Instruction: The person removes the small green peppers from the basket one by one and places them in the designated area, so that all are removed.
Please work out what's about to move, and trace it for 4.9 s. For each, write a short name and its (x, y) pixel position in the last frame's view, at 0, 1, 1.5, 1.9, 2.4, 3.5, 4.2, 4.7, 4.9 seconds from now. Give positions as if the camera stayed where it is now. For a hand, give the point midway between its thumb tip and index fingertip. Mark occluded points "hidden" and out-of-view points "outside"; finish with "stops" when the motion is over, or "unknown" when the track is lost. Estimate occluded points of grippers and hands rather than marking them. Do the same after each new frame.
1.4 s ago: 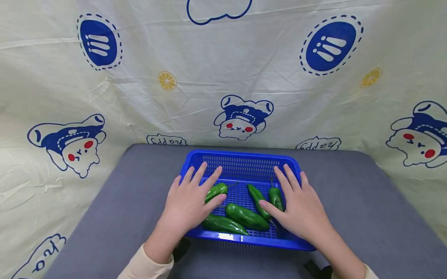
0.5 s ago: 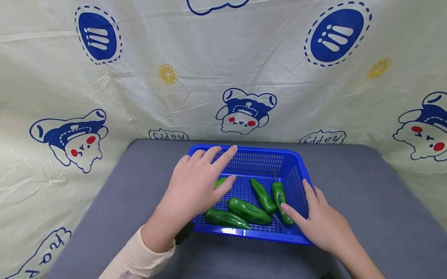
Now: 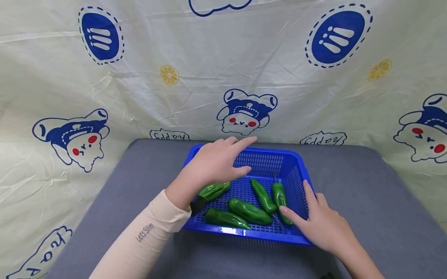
green pepper: (214, 191) (214, 191) (214, 191) (214, 191) (223, 198) (221, 197) (222, 192) stops
left hand: (260, 155) (259, 177) (248, 184) (246, 186) (241, 193) (246, 189) (249, 181) stops
right hand: (301, 193) (301, 198) (303, 200) (306, 200) (309, 201) stops

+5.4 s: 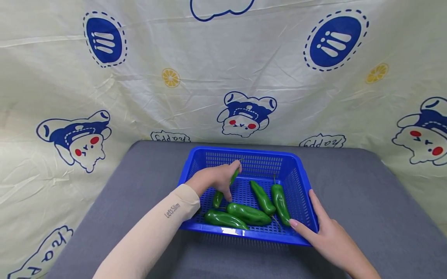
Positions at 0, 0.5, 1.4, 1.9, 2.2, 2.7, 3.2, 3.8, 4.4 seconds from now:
green pepper: (224, 189) (217, 180) (128, 193) (144, 211) stops
left hand: (244, 185) (238, 176) (157, 178) (167, 198) (169, 200) (168, 184) (216, 150) (272, 178) (281, 190)

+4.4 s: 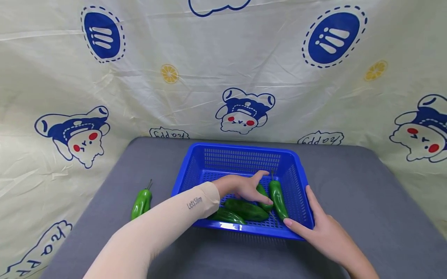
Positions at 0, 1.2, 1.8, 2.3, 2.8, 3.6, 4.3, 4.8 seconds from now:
green pepper: (263, 196) (265, 192) (266, 192) (262, 190) (255, 176) (251, 164) (190, 153) (138, 171)
left hand: (278, 187) (279, 192) (280, 193) (275, 190) (270, 180) (268, 169) (211, 148) (162, 164)

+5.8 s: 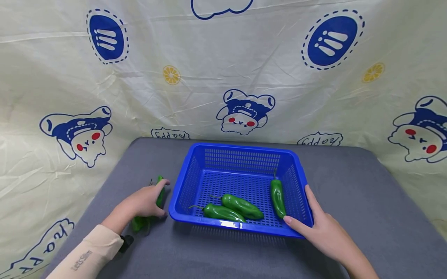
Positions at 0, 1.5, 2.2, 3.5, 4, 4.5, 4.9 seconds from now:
green pepper: (159, 195) (152, 204) stops
green pepper: (277, 198) (277, 198) (277, 198) (278, 199) (279, 202) (273, 200) (275, 182)
left hand: (178, 198) (256, 168) (278, 175) (292, 197) (294, 195) (290, 195) (292, 180)

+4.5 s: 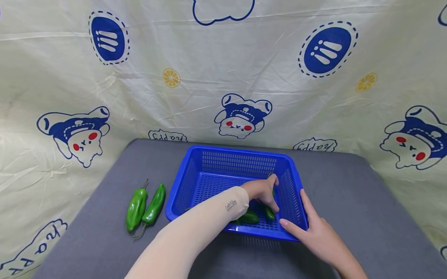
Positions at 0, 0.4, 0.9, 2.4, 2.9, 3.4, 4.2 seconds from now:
green pepper: (269, 203) (271, 185) (263, 168) (148, 194) (158, 198) hidden hidden
left hand: (285, 198) (288, 183) (280, 165) (168, 190) (181, 191) (174, 173) (238, 185)

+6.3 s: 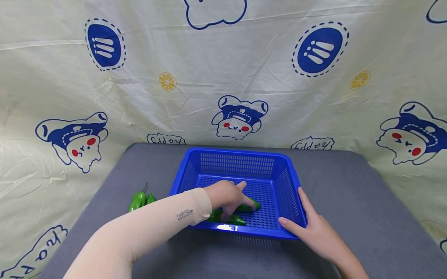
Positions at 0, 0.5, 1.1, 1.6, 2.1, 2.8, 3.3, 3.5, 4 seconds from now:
green pepper: (243, 206) (234, 206) (237, 199) (237, 191) (234, 177) (152, 164) (148, 187) (152, 194) (159, 196)
left hand: (246, 215) (257, 209) (247, 200) (254, 195) (255, 178) (176, 161) (168, 185) (173, 191) (178, 188)

